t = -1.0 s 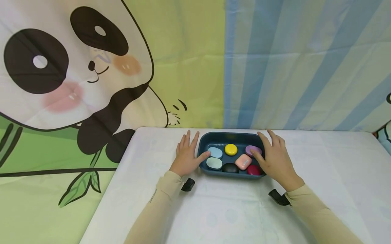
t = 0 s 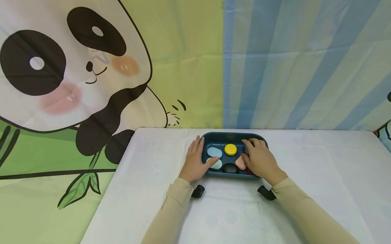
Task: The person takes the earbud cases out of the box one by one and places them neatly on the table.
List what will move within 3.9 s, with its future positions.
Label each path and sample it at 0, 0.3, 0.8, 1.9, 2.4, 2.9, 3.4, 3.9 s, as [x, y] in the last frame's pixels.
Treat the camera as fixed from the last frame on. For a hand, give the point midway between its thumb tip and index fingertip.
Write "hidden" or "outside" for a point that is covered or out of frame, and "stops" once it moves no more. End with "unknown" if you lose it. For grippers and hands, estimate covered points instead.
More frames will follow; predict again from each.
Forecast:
purple earbud case: [251, 148] [250, 147] [248, 146] [251, 147] [262, 141] [271, 140] [278, 143] [280, 146]
right hand: [242, 148] [244, 150] [245, 153] [250, 148] [259, 142] [270, 140] [277, 143] [279, 146]

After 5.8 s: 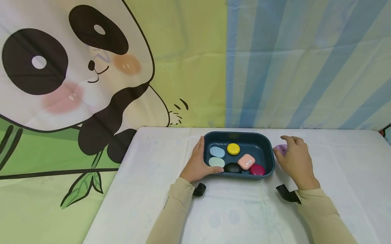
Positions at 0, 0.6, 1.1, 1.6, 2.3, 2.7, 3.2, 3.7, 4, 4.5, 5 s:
peach-pink earbud case: [246, 161] [246, 161] [246, 161] [245, 160] [243, 163] [243, 163] [243, 162] [245, 157] [247, 154] [256, 149] [269, 147]
right hand: [279, 144] [259, 149] [248, 152] [242, 158] [242, 164] [243, 165] [242, 164] [243, 158] [245, 155] [254, 149] [265, 146]

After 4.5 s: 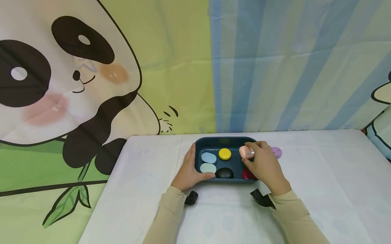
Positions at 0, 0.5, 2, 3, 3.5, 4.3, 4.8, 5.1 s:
peach-pink earbud case: [246, 152] [258, 149] [290, 152] [289, 155] stops
right hand: [244, 153] [255, 149] [290, 150] [290, 151] [285, 148] [251, 149] [235, 151] [223, 153]

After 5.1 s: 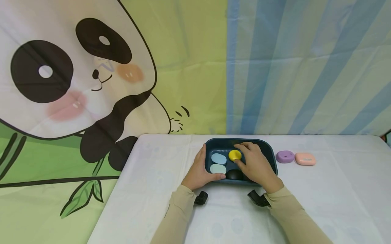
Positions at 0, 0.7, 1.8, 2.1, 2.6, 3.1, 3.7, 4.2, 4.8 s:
light blue earbud case: [219, 159] [219, 159] [218, 159] [218, 159] [219, 158] [224, 156] [235, 155] [246, 153] [264, 151]
right hand: [234, 154] [217, 157] [216, 160] [215, 162] [217, 160] [222, 157] [232, 156] [244, 154] [261, 153]

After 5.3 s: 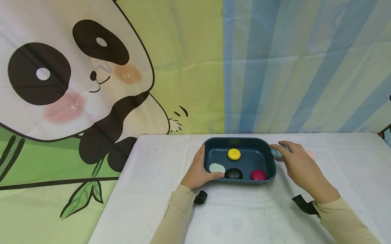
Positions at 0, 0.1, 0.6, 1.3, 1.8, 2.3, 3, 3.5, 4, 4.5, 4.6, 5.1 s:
light blue earbud case: [278, 152] [281, 152] [295, 152] [315, 154] [320, 157] [320, 157] [323, 157] stops
right hand: [277, 154] [280, 154] [294, 153] [317, 156] [324, 157] [323, 156] [306, 151] [280, 150] [259, 151] [238, 156] [235, 157] [221, 163]

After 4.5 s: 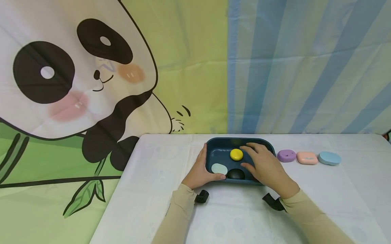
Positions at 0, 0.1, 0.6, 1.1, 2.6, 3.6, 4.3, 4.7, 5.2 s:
mint green earbud case: [219, 169] [219, 169] [219, 169] [219, 169] [218, 167] [234, 161] [245, 159] [255, 159] [269, 158]
right hand: [240, 157] [238, 157] [224, 163] [215, 168] [214, 170] [229, 162] [243, 160] [253, 162] [268, 160]

